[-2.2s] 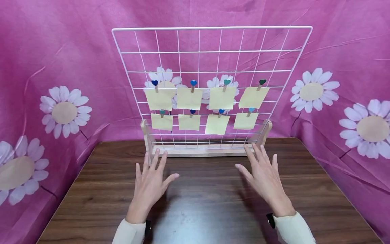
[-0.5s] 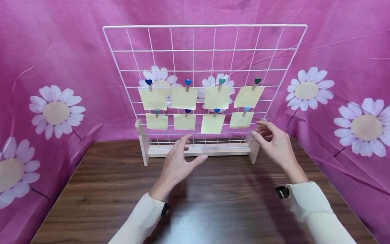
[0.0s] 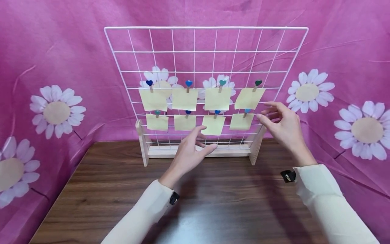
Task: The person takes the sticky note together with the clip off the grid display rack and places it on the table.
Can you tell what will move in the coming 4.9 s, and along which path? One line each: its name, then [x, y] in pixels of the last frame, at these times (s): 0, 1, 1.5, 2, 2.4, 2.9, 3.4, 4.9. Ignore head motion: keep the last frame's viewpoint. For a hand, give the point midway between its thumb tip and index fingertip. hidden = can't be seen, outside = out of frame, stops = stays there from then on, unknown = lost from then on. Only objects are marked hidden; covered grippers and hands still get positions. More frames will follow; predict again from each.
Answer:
yellow sticky note: [249, 98] [249, 98] [249, 98] [249, 98] [249, 98] [249, 98] [250, 101] [200, 114]
left hand: [216, 135] [239, 110] [243, 108] [248, 107] [251, 107] [248, 107] [246, 109] [193, 124]
right hand: [266, 109] [265, 88] [265, 81] [260, 81] [261, 81] [262, 80] [263, 82] [274, 83]

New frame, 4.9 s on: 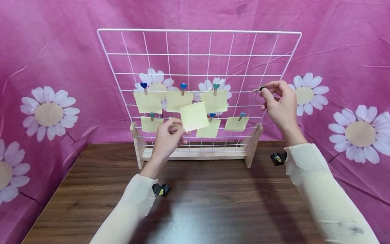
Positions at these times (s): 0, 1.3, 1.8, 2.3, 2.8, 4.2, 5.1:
yellow sticky note: [194, 117] [163, 131] [156, 136] [149, 142] [143, 148] [128, 165] [124, 171]
dark green heart clip: [260, 89] [266, 114] [265, 125] [264, 134] [264, 141] [266, 163] [265, 168]
left hand: [188, 127] [156, 140] [148, 146] [141, 151] [135, 157] [119, 174] [116, 179]
right hand: [269, 87] [276, 114] [274, 126] [274, 135] [274, 142] [275, 165] [273, 172]

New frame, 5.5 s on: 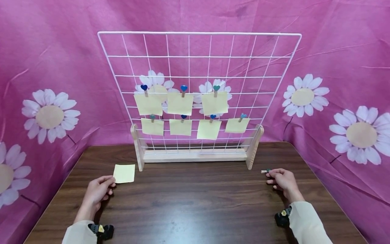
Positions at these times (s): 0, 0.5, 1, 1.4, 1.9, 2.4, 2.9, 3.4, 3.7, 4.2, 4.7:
left hand: [116, 180] [114, 180] [119, 177] [128, 172] [144, 163] [158, 152] [171, 141] [184, 134] [191, 130] [199, 123] [204, 115]
right hand: [275, 175] [276, 174] [278, 168] [273, 160] [268, 150] [265, 140] [260, 135] [252, 126] [248, 121] [243, 113] [234, 102]

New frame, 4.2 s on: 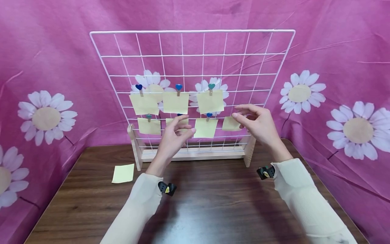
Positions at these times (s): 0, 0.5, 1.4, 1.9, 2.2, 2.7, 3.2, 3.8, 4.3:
yellow sticky note: [210, 102] [210, 102] [210, 102] [210, 102] [210, 102] [208, 103] [208, 104] [206, 108] [199, 111]
teal heart clip: [211, 88] [211, 88] [211, 88] [212, 86] [213, 86] [213, 86] [213, 87] [216, 87] [222, 93]
left hand: [195, 122] [200, 114] [202, 107] [204, 107] [204, 105] [206, 101] [202, 102] [197, 108] [190, 112]
right hand: [239, 111] [229, 101] [216, 82] [213, 82] [212, 82] [212, 83] [213, 83] [218, 82] [226, 88]

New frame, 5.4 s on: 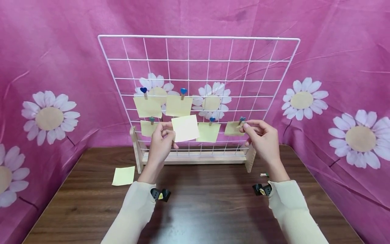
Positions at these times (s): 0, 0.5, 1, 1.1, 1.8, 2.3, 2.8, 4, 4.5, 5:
yellow sticky note: [185, 128] [176, 138] [167, 146] [166, 146] [163, 152] [159, 157] [155, 162] [139, 172] [132, 179] [131, 183]
teal heart clip: [241, 126] [245, 136] [247, 143] [247, 144] [249, 151] [250, 158] [252, 164] [258, 172] [260, 177] [261, 176]
left hand: [176, 130] [167, 141] [159, 149] [158, 150] [153, 156] [150, 161] [146, 165] [129, 175] [122, 181] [121, 185]
right hand: [249, 124] [255, 134] [256, 142] [256, 143] [257, 151] [259, 158] [261, 164] [267, 173] [268, 179] [268, 180]

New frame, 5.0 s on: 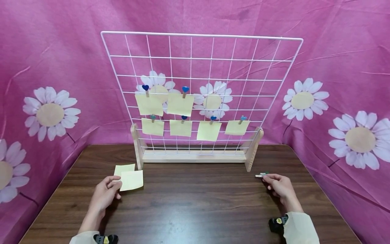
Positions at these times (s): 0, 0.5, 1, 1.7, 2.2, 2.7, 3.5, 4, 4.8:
left hand: [121, 183] [122, 184] [121, 183] [127, 177] [132, 171] [143, 161] [158, 142] [166, 130] [171, 114]
right hand: [268, 180] [268, 181] [270, 178] [262, 164] [253, 150] [245, 133] [229, 116] [213, 105] [193, 88]

